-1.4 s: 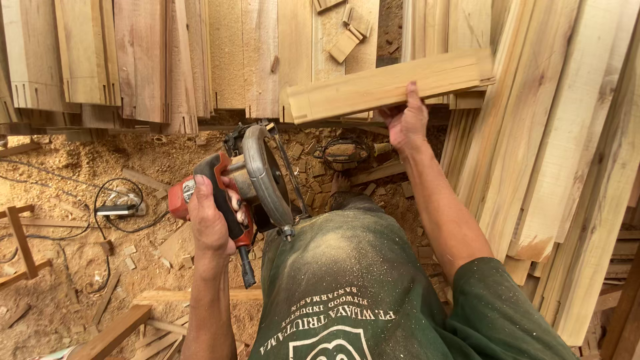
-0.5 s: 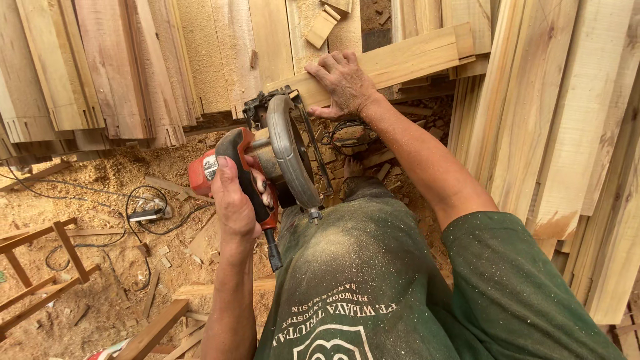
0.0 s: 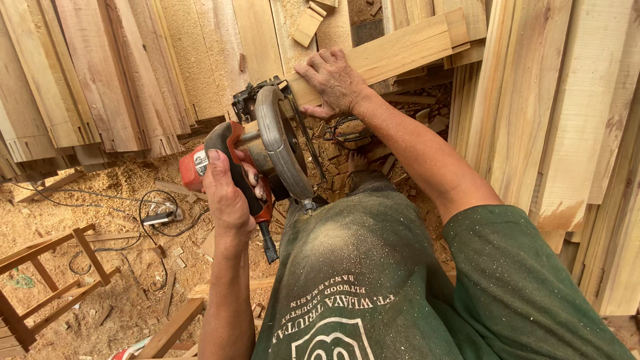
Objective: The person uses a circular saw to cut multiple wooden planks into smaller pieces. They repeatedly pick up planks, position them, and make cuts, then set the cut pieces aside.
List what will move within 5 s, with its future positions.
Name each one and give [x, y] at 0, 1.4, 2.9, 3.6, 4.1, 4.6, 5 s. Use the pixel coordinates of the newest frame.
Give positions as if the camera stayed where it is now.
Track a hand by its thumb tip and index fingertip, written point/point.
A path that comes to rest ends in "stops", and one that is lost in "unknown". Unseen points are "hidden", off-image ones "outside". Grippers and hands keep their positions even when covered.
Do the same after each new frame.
red circular saw: [252, 155] [251, 151] [243, 139] [240, 129] [237, 119] [234, 111] [232, 103]
left hand: [211, 151]/[242, 155] [210, 146]/[239, 151] [202, 133]/[233, 140] [198, 123]/[229, 131] [192, 112]/[224, 122] [189, 101]/[222, 112] [184, 89]/[218, 103]

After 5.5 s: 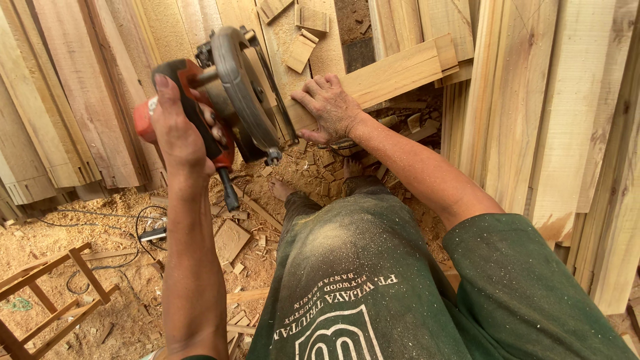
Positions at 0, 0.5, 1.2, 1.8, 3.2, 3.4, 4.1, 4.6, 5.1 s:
red circular saw: [208, 100] [237, 174] [242, 180] [228, 147] [218, 212] [230, 212] [223, 221] [207, 232] [213, 231]
short yellowish wooden plank: [360, 87] [360, 89] [361, 90] [360, 89] [359, 92] [363, 97] [362, 113] [351, 102] [353, 75]
left hand: [156, 78]/[197, 93] [193, 175]/[219, 156] [202, 184]/[230, 176] [183, 148]/[209, 134] [189, 206]/[214, 197] [205, 204]/[231, 210] [208, 218]/[235, 218] [185, 230]/[212, 224] [190, 229]/[217, 224]
right hand: [304, 133]/[297, 93] [298, 138]/[296, 96] [299, 138]/[297, 96] [302, 137]/[297, 96] [310, 134]/[306, 93] [305, 143]/[291, 98] [277, 111]/[290, 55] [361, 119]/[328, 90] [338, 87]/[353, 66]

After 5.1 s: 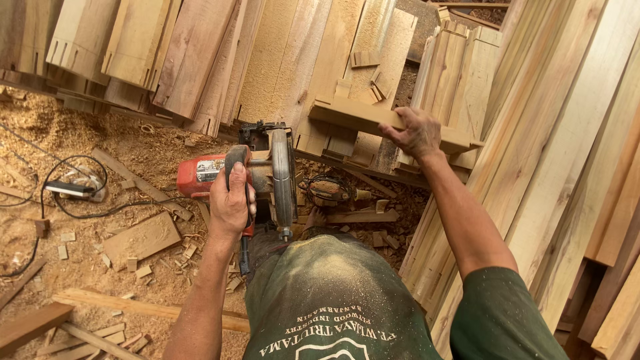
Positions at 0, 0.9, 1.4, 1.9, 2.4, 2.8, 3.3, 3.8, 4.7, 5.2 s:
red circular saw: [250, 180] [293, 180] [323, 173] [326, 166] [325, 161] [326, 158] [327, 153] [327, 150] [333, 126] [336, 107]
short yellowish wooden plank: [394, 125] [398, 138] stops
left hand: [238, 166]/[250, 177] [272, 172]/[288, 170] [305, 162]/[315, 168] [308, 156]/[314, 161] [306, 151]/[314, 161] [306, 147]/[315, 157] [307, 140]/[316, 151] [307, 134]/[315, 148] [316, 109]/[321, 124] [320, 85]/[321, 105]
right hand: [381, 127]/[395, 119] [340, 146]/[352, 114] [339, 146]/[350, 114] [338, 147]/[351, 114] stops

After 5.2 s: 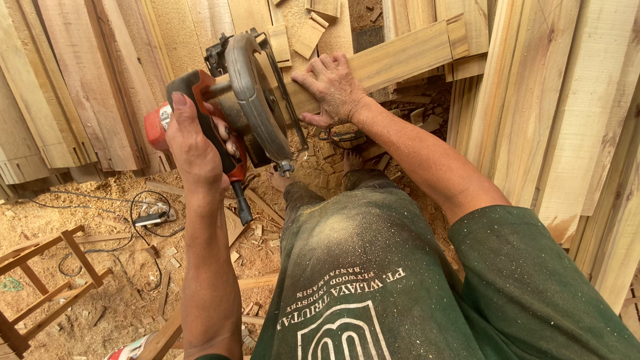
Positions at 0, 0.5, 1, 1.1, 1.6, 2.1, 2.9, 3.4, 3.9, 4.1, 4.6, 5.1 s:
red circular saw: [222, 105] [214, 123] [247, 174] [246, 170] [236, 137] [209, 91] [221, 200] [221, 208] [208, 206] [210, 205] [221, 198] [221, 197]
short yellowish wooden plank: [363, 71] [368, 71] [371, 72] [371, 72] [369, 73] [366, 72] [365, 80] [366, 79] [367, 83] [350, 109] [403, 63] [419, 60]
left hand: [175, 100]/[210, 110] [162, 123]/[202, 123] [208, 177]/[238, 172] [206, 174]/[238, 174] [186, 133]/[221, 140] [158, 69]/[199, 92] [174, 203]/[205, 189] [185, 207]/[216, 195] [182, 208]/[211, 199] [182, 207]/[211, 204] [181, 206]/[202, 186] [178, 203]/[198, 181]
right hand: [302, 118]/[297, 74] [304, 118]/[297, 76] [300, 120]/[297, 75] [301, 120]/[298, 76] [305, 121]/[298, 78] [304, 120]/[298, 74] [304, 120]/[299, 76] [289, 139]/[291, 109] [382, 113]/[383, 74] [354, 146]/[367, 121] [392, 122]/[413, 114] [404, 103]/[432, 97]

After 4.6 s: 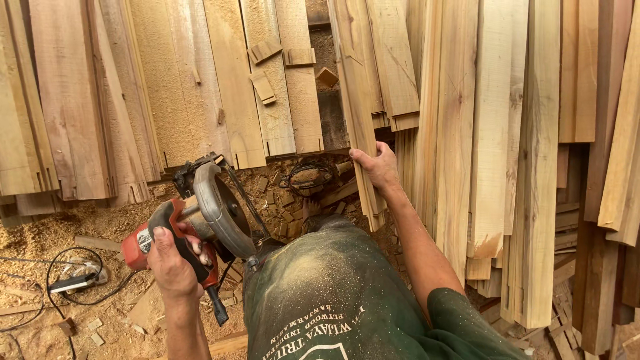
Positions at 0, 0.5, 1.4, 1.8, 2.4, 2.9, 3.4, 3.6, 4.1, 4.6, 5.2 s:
short yellowish wooden plank: [358, 105] [371, 103] [330, 93] [344, 75] [333, 89] [322, 56] [321, 60] [321, 60] [323, 65] [331, 70] [323, 47]
right hand: [352, 152]/[368, 146] [361, 137]/[383, 133] [324, 109]/[337, 104] [335, 89]/[363, 59] [331, 108]/[343, 81] [310, 74]/[328, 55] [332, 121]/[337, 122] [332, 132]/[329, 140] [326, 118]/[329, 127] [331, 143]/[333, 149] [293, 155]/[316, 127]

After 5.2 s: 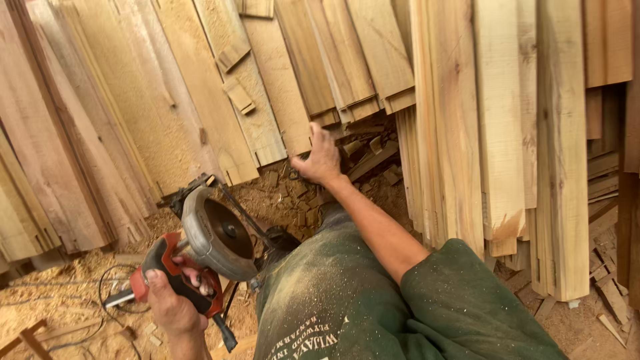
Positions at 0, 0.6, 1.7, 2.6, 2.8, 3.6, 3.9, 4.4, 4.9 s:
red circular saw: [200, 250] [201, 246] [203, 240] [203, 232] [203, 229] [202, 237] [196, 254] [194, 257] [195, 264]
short pale tan wooden plank: [278, 76] [292, 71] [315, 124] [312, 113] [297, 65] [305, 89] [305, 89] [305, 89] [319, 82]
left hand: [149, 267]/[169, 241] [155, 266]/[171, 239] [159, 260]/[177, 235] [164, 248]/[180, 225] [166, 243]/[190, 230] [165, 250]/[180, 230] [156, 264]/[181, 248] [155, 270]/[183, 253] [163, 274]/[191, 259]
right hand: [295, 154]/[316, 120] [319, 142]/[332, 103] [380, 174]/[376, 117] [330, 137]/[296, 112] [310, 87]/[284, 62] [301, 113]/[284, 83] [311, 267]/[280, 223] [319, 299]/[275, 221] [269, 133]/[244, 76]

